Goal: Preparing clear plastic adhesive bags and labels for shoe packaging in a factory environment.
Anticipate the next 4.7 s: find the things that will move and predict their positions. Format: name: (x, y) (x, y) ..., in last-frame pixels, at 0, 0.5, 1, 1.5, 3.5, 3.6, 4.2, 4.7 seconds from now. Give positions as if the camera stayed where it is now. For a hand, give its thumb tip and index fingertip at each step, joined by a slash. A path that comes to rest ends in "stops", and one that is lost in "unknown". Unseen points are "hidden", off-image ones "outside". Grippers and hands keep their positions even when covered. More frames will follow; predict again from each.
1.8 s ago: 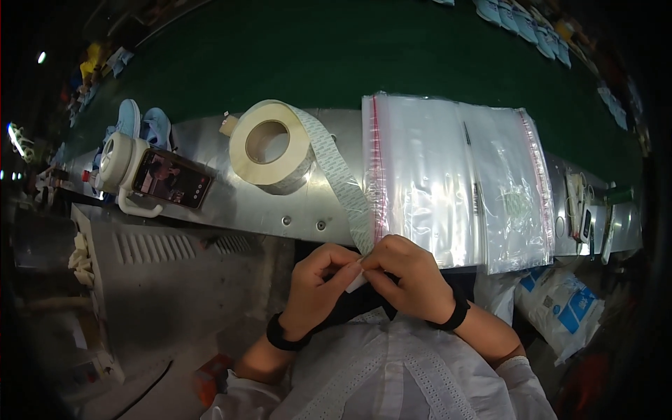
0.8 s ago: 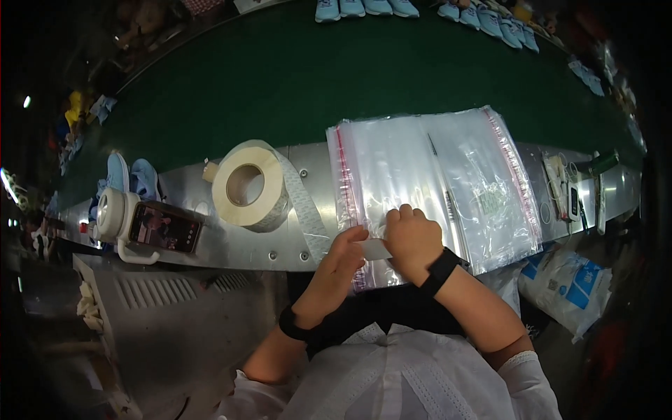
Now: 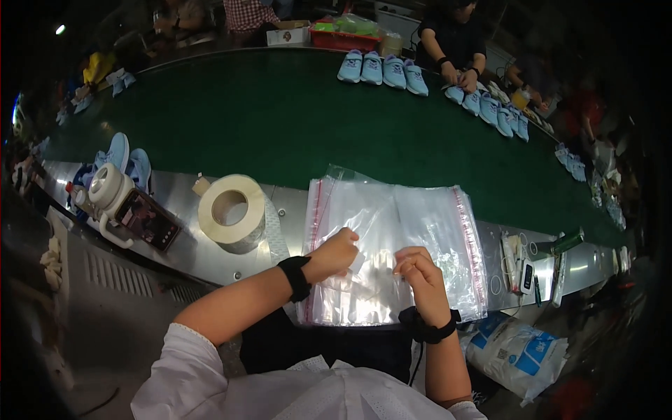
clear plastic adhesive bag: (362, 247) (358, 249) (448, 250) (446, 256) (446, 256) (446, 256) (446, 256) hidden
clear plastic adhesive bag: hidden hidden (357, 250) (357, 250) (360, 245) (361, 246) (378, 244) (432, 245)
left hand: (353, 248)/(353, 242) (324, 257)/(334, 257) (269, 292)/(284, 297) (278, 304)/(288, 301) (347, 246)/(353, 253) (351, 245)/(359, 254) (242, 283)/(256, 284) (278, 308)/(288, 308)
right hand: (403, 268)/(396, 275) (355, 295)/(354, 276) (482, 291)/(483, 292) (340, 312)/(338, 300) (346, 285)/(353, 277) (341, 290)/(349, 277) (424, 261)/(420, 261) (480, 292)/(475, 294)

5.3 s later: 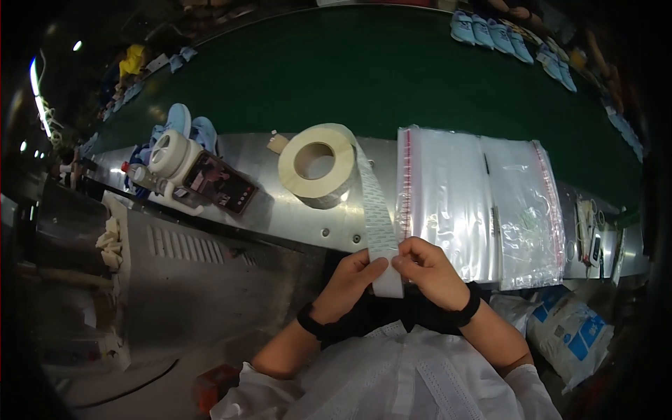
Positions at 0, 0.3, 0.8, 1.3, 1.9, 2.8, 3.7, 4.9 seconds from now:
roll of labels with backing strip: (317, 164) (318, 163) (335, 152) (339, 152) (339, 152) (339, 152) (333, 155) (332, 159)
clear plastic adhesive bag: (448, 202) (448, 202) (448, 202) (445, 201) (438, 202) (447, 201) (523, 207) (524, 213)
small white label: hidden hidden (374, 283) (423, 268) (412, 264) (455, 223) hidden hidden
left hand: (378, 255)/(389, 258) (326, 201)/(338, 201) (385, 286)/(383, 275) (409, 262)/(414, 239) (403, 257)/(403, 227) (437, 185)/(430, 197) (366, 279)/(373, 280) (389, 287)/(389, 271)
right hand: (397, 263)/(397, 264) (430, 285)/(434, 286) (390, 283)/(391, 279) (421, 239)/(443, 235) (439, 237)/(443, 236) (439, 268)/(447, 241) (520, 258)/(526, 244) (399, 279)/(400, 277)

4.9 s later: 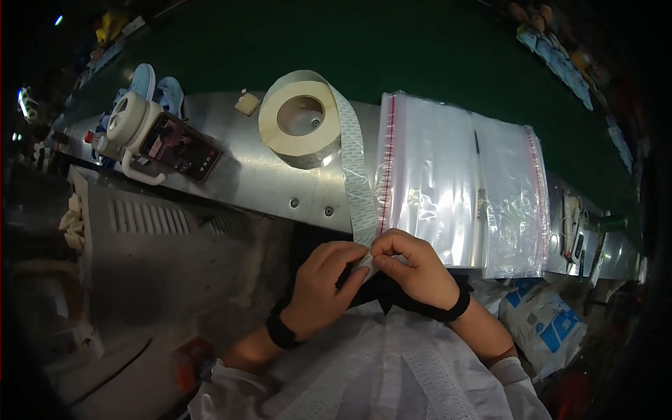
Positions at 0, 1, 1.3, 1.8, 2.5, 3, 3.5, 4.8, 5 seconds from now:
clear plastic adhesive bag: (430, 178) (429, 177) (430, 176) (440, 176) (486, 172) (504, 193) (512, 196) stops
small white label: (366, 262) (378, 215) (377, 215) (411, 186) hidden hidden hidden hidden hidden
small white label: hidden hidden hidden hidden hidden hidden hidden (361, 234) (373, 223)
left hand: (363, 270)/(363, 253) (365, 201)/(387, 216) (365, 192)/(384, 212) (421, 171)/(422, 176) (303, 222)/(321, 233) (339, 257)/(348, 255) (333, 254)/(346, 247) (349, 234)/(355, 227) (388, 259)/(391, 238)
right hand: (374, 261)/(375, 260) (427, 211)/(434, 216) (413, 215)/(423, 215) (447, 222)/(447, 221) (516, 216)/(514, 213) (537, 248)/(552, 234) (528, 237)/(538, 227) (385, 258)/(399, 255) (400, 218)/(421, 216)

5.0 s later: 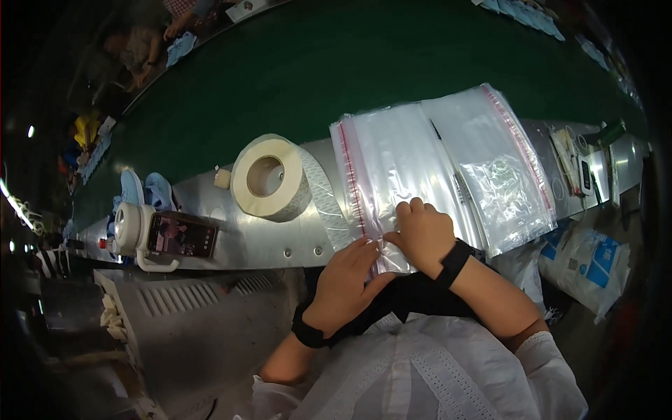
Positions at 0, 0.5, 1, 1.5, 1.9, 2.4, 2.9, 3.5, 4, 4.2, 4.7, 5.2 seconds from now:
roll of labels with backing strip: (270, 180) (270, 180) (270, 180) (270, 180) (270, 180) (270, 180) (270, 180) (270, 180) (253, 187) (253, 184) (242, 193) (285, 163)
clear plastic adhesive bag: (399, 184) (397, 186) (393, 182) (408, 182) (489, 157) (496, 165) stops
small white label: (351, 250) (370, 220) (385, 195) hidden hidden hidden hidden hidden hidden hidden hidden hidden
left hand: (382, 276)/(379, 256) (377, 277)/(371, 259) (383, 181)/(393, 186) (373, 191)/(388, 200) (360, 262)/(368, 243) (451, 118)/(423, 102) (459, 120)/(432, 103) (345, 259)/(324, 238) (332, 269)/(344, 266) (334, 266)/(347, 261) (293, 276)/(289, 262) (339, 280)/(337, 277)
right hand: (386, 233)/(405, 223) (387, 227)/(403, 221) (431, 217)/(429, 221) (403, 268)/(403, 235) (534, 189)/(528, 189) (490, 257)/(503, 230) (462, 240)/(473, 215) (421, 258)/(415, 248) (365, 270)/(366, 260) (359, 267)/(362, 267) (395, 312)/(400, 309) (354, 281)/(358, 276)

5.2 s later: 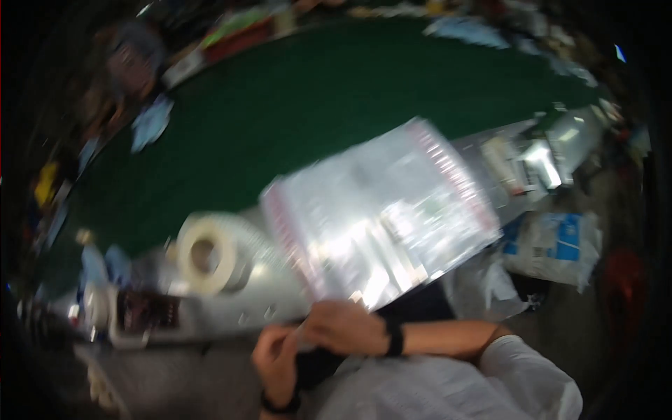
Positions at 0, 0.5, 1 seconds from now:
left hand: (293, 338)/(290, 335) (311, 317)/(310, 305) (291, 257)/(304, 255)
right hand: (306, 336)/(309, 331) (314, 295)/(322, 272) (329, 270)/(330, 266)

